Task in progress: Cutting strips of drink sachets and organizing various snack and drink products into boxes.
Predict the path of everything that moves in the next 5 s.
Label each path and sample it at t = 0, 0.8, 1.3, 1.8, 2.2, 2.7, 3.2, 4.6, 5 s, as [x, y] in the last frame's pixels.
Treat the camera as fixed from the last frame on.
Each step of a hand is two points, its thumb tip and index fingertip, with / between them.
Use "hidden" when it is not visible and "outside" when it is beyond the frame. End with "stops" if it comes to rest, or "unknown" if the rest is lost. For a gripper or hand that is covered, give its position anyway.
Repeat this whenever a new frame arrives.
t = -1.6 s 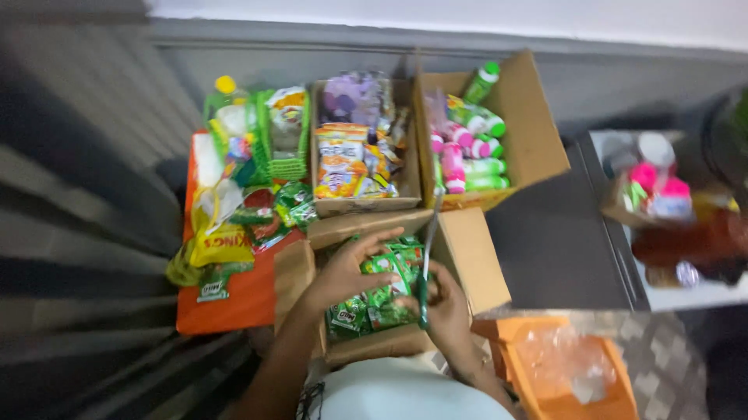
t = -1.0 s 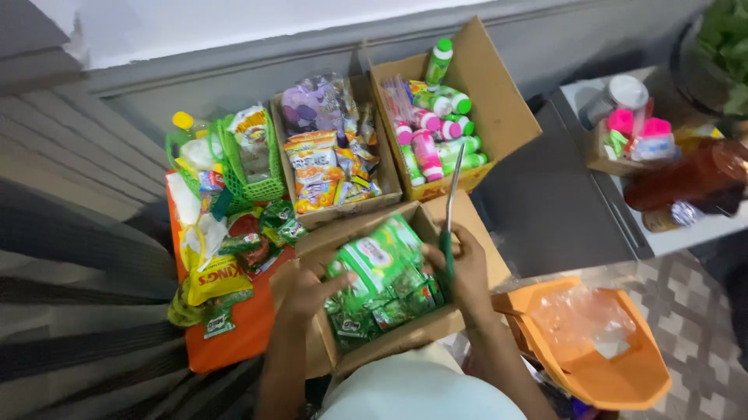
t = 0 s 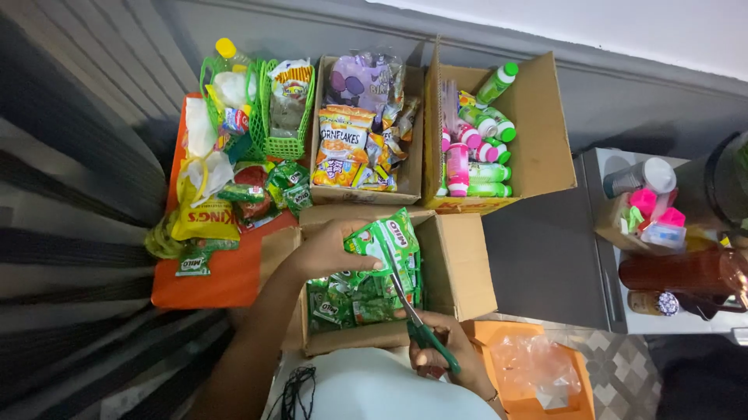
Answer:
green-handled scissors: [414, 317] [412, 318] [410, 317] [409, 315] [421, 268] [465, 245] [414, 313] [401, 306] [402, 309]
strip of green Milo sachets: [381, 243] [385, 241] [391, 256] [390, 264] [393, 262] [388, 261] [352, 215] [364, 239] [372, 249]
left hand: [379, 267]/[385, 246] [378, 268]/[389, 243] [385, 282]/[393, 261] [386, 288]/[392, 268] [407, 280]/[415, 235] [369, 279]/[377, 271] [343, 220]/[349, 203] [370, 242]/[377, 221] [376, 260]/[377, 241]
right hand: [419, 359]/[397, 316] [414, 362]/[399, 319] [409, 360]/[398, 317] [405, 357]/[397, 316] [396, 288]/[414, 255] [439, 249]/[461, 229] [406, 346]/[403, 305] [396, 344]/[391, 314] [398, 348]/[391, 316]

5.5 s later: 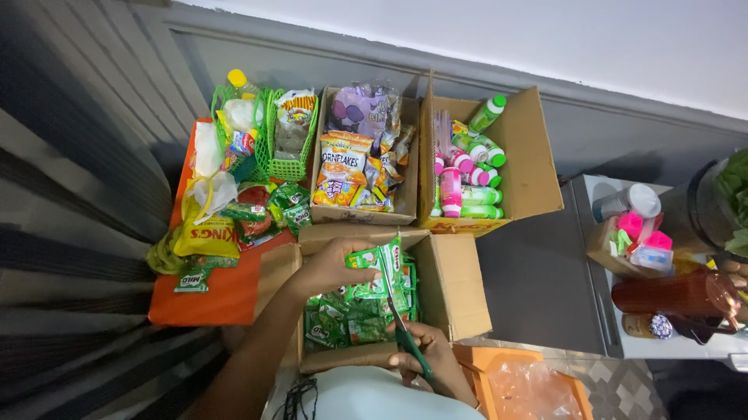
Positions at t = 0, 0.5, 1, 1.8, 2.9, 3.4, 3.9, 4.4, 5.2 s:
green-handled scissors: [399, 324] [400, 324] [416, 291] [422, 329] [396, 329] [396, 330] [394, 333] [397, 332] [414, 303]
strip of green Milo sachets: [374, 264] [374, 283] [389, 283] [342, 240] [357, 254] [363, 256] [371, 275] [371, 279] [388, 296]
left hand: [379, 276]/[380, 255] [380, 290]/[391, 270] [399, 293]/[404, 259] [341, 246]/[348, 235] [360, 278]/[368, 239] [362, 282]/[365, 262] [367, 302]/[371, 282] [367, 305]/[371, 285] [394, 305]/[396, 260]
right hand: [390, 360]/[388, 333] [394, 358]/[387, 328] [390, 301]/[404, 273] [407, 353]/[409, 312] [392, 371]/[384, 331] [389, 372]/[387, 335] [387, 376]/[383, 337] [387, 375]/[385, 340] [393, 310]/[409, 281]

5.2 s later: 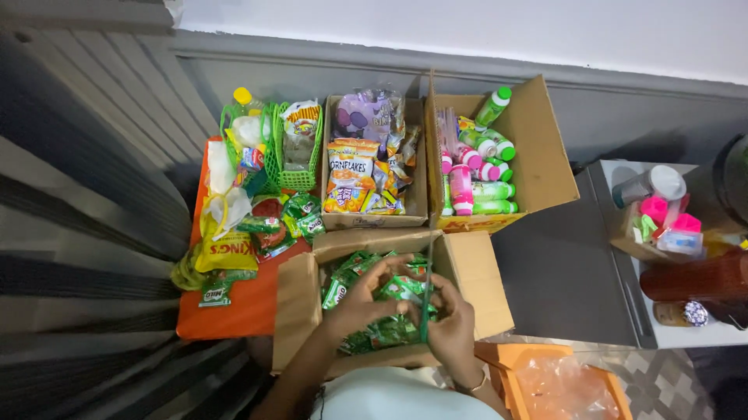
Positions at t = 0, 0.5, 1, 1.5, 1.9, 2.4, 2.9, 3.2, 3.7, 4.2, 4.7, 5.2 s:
green-handled scissors: [427, 297] [481, 246] [413, 327] [410, 320] [409, 320] [409, 320] [409, 320] [409, 326] [410, 323] [419, 313] [459, 257] [449, 302]
strip of green Milo sachets: [400, 292] [400, 275] [370, 230] [383, 245] [387, 246] [390, 246] [389, 246] [392, 247] [396, 267] [384, 276] [399, 282] [365, 243]
left hand: [406, 300]/[407, 255] [382, 297]/[386, 277] [356, 242]/[361, 228] [377, 258]/[382, 234] [378, 262]/[384, 242] [380, 263]/[387, 244] [378, 265]/[384, 246] [379, 268]/[383, 254] [387, 286]/[391, 271] [395, 290]/[405, 267] [385, 311]/[387, 294] [353, 251]/[360, 234]
right hand: [406, 305]/[421, 276] [449, 260]/[466, 240] [411, 366]/[405, 329] [408, 358]/[396, 324] [414, 356]/[396, 325] [419, 360]/[397, 327] [410, 360]/[398, 332] [407, 363]/[399, 333] [409, 362]/[400, 332] [396, 339]/[401, 309] [427, 270]/[443, 247] [430, 328]/[433, 295]

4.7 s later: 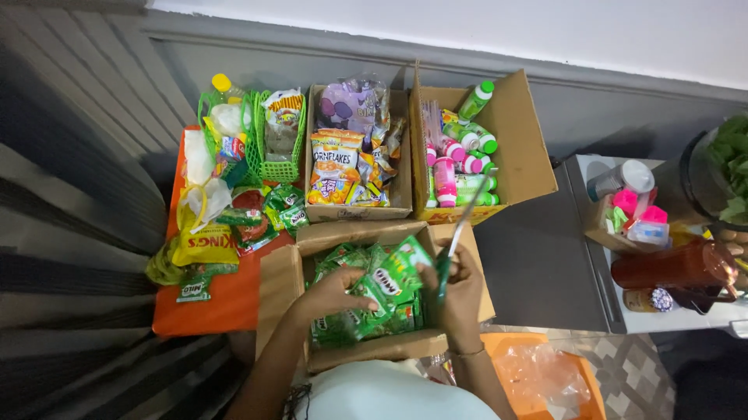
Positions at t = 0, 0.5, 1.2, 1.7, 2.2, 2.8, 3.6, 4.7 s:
green-handled scissors: [448, 254] [438, 300] [388, 317] [393, 320] [395, 320] [399, 321] [408, 269] [398, 333]
strip of green Milo sachets: [388, 280] [354, 242] [356, 253] [363, 251] [373, 261] [378, 266] [376, 275] [349, 238]
left hand: [374, 310]/[377, 293] [341, 250]/[348, 233] [352, 279]/[362, 236] [353, 282]/[361, 258] [361, 292]/[369, 263] [367, 298]/[370, 277] [388, 289]/[394, 254] [341, 268]/[345, 240]
right hand: [416, 268]/[432, 245] [420, 326]/[422, 293] [397, 362]/[380, 324] [395, 362]/[384, 327] [391, 364]/[384, 327] [393, 361]/[389, 327] [383, 292]/[396, 265] [397, 381]/[389, 339]

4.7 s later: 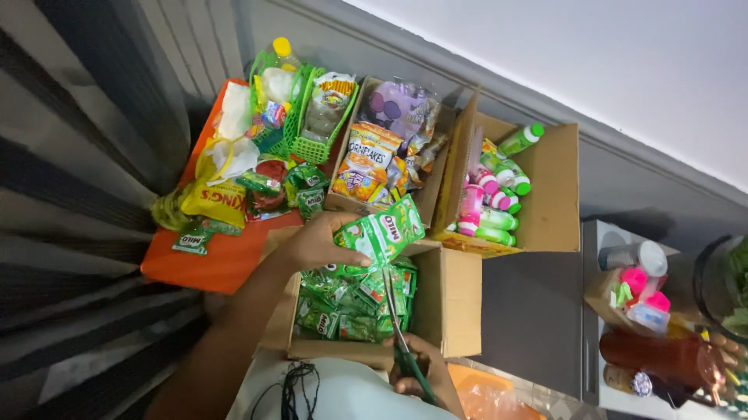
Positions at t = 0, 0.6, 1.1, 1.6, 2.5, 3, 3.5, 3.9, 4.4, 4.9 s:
green-handled scissors: [401, 341] [395, 328] [395, 330] [396, 331] [426, 296] [481, 272] [409, 342] [397, 335] stops
strip of green Milo sachets: [379, 236] [378, 251] [383, 252] [398, 269] [393, 292] [401, 280] [375, 238] [380, 256] [382, 260] [390, 276]
left hand: [365, 263]/[373, 237] [371, 279]/[389, 242] [372, 282]/[387, 249] [378, 300]/[390, 277] [402, 298]/[416, 285] [378, 299]/[384, 286] [362, 259]/[366, 228] [369, 280]/[377, 243] [372, 283]/[379, 246] [377, 304]/[387, 269]
right hand: [391, 388]/[389, 344] [389, 375]/[381, 333] [384, 374]/[382, 338] [386, 378]/[384, 338] [393, 318]/[409, 294] [447, 278]/[462, 265] [397, 376]/[403, 323] [388, 375]/[381, 324] stops

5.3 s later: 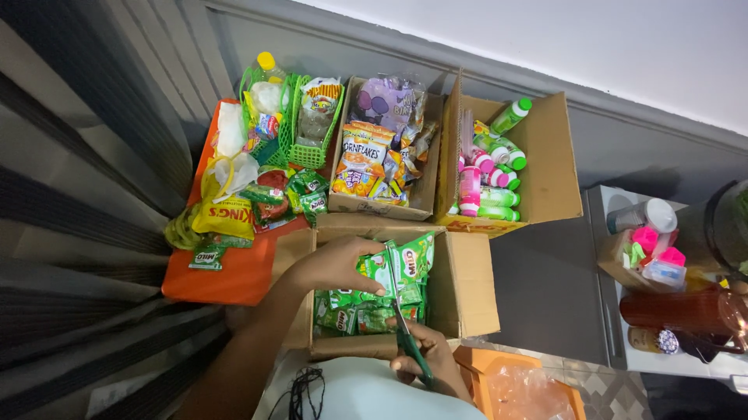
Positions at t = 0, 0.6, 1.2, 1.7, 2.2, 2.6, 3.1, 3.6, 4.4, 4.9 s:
green-handled scissors: [401, 322] [403, 297] [369, 263] [364, 235] [368, 226] [386, 225] [417, 258] [418, 254] [411, 238] [403, 233]
strip of green Milo sachets: [393, 268] [371, 267] hidden hidden hidden hidden hidden hidden hidden hidden
green Milo sachet: [313, 204] [313, 204] [313, 204] [313, 204] [297, 193] [325, 230] [369, 270] [373, 256] stops
left hand: [380, 293]/[384, 266] [378, 276]/[380, 266] [316, 223]/[319, 218] [305, 205]/[302, 191] [287, 188]/[287, 196] [310, 215]/[310, 218] [356, 263]/[355, 257] [300, 210]/[300, 205] [303, 184]/[306, 172] [292, 187]/[293, 176]
right hand: [390, 364]/[389, 325] [382, 326]/[390, 291] [354, 284]/[359, 259] [350, 253]/[356, 232] [353, 243]/[358, 222] [362, 240]/[377, 218] [393, 280]/[405, 258] [402, 267]/[413, 250] [395, 248]/[406, 235] [385, 249]/[396, 229]

